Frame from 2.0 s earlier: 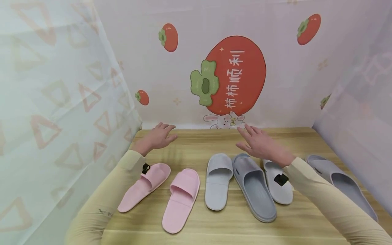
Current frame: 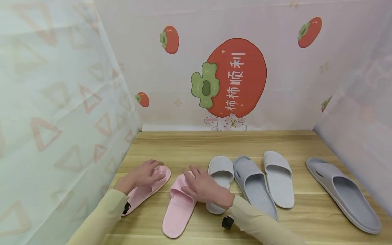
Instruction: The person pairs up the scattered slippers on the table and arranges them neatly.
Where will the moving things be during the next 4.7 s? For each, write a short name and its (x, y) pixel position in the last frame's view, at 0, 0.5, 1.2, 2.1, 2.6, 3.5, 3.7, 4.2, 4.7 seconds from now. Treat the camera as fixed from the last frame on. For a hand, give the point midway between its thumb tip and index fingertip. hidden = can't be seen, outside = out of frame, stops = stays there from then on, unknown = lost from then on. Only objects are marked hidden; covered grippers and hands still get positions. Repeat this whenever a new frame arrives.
pink slipper: (145, 192) (144, 192) (143, 196) (151, 193) (159, 185) (171, 170) (173, 167) (175, 160) (180, 154)
pink slipper: (181, 204) (181, 204) (180, 204) (183, 201) (191, 191) (196, 172) (197, 169) (199, 162) (202, 156)
left hand: (163, 171) (158, 177) (156, 185) (163, 176) (170, 167) (180, 152) (183, 150) (186, 144) (188, 138)
right hand: (182, 179) (177, 183) (179, 188) (177, 185) (183, 174) (188, 157) (189, 154) (191, 148) (194, 142)

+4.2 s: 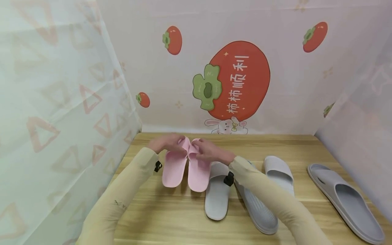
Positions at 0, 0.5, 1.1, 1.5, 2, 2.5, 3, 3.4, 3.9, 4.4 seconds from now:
pink slipper: (175, 163) (180, 157) (182, 152) stops
pink slipper: (199, 165) (202, 159) (204, 153) (202, 150) stops
left hand: (186, 147) (188, 141) (190, 137) (190, 136) (190, 137) (189, 137) (191, 137) (192, 135) (194, 135) (199, 134)
right hand: (192, 151) (195, 145) (195, 140) (194, 137) (194, 137) (194, 138) (194, 138) (194, 138) (200, 136) (206, 132)

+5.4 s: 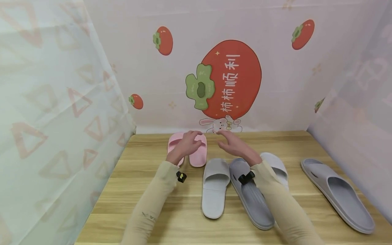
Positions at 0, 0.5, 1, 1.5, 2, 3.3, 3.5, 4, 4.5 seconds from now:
left hand: (202, 138) (207, 144) (216, 151) (222, 157) (226, 163) (225, 169) (225, 169) (223, 168) (222, 163)
right hand: (217, 139) (227, 145) (239, 149) (252, 153) (259, 159) (264, 163) (264, 164) (267, 164) (267, 162)

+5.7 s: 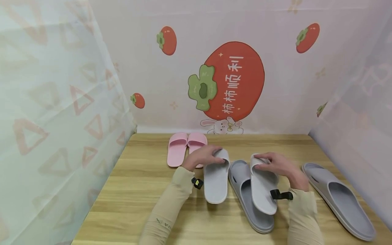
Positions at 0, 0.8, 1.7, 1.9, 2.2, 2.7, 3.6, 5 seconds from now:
light gray slipper: (216, 176) (214, 173) (215, 169) (214, 166) (211, 161) (206, 156) (208, 145) (210, 148)
light gray slipper: (264, 184) (250, 180) (243, 172) (241, 169) (238, 165) (231, 158) (231, 148) (231, 150)
left hand: (224, 156) (223, 153) (224, 152) (224, 149) (221, 143) (216, 138) (217, 129) (218, 133)
right hand: (256, 162) (240, 160) (234, 154) (232, 152) (228, 147) (223, 141) (224, 132) (224, 136)

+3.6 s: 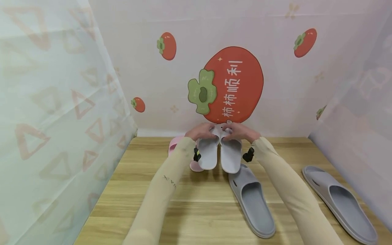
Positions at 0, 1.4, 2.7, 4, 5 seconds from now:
light gray slipper: (208, 149) (209, 151) (217, 153) stops
light gray slipper: (231, 151) (230, 153) (239, 153) stops
left hand: (217, 133) (218, 137) (224, 140) (224, 140) (230, 144)
right hand: (223, 136) (224, 139) (230, 141) (229, 141) (244, 144)

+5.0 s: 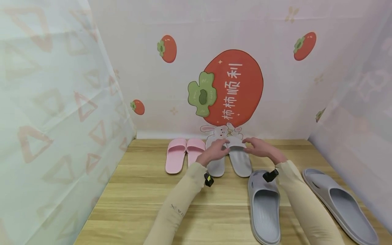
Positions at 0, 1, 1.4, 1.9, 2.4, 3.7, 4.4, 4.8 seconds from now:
large dark gray slipper: (341, 206) (341, 206) (341, 206) (341, 206) (341, 206) (341, 206) (328, 201) (321, 198)
left hand: (230, 147) (245, 156) (254, 162) (264, 171) (271, 178) (274, 187) unknown
right hand: (244, 147) (265, 152) (274, 153) (283, 153) (294, 157) (318, 175) unknown

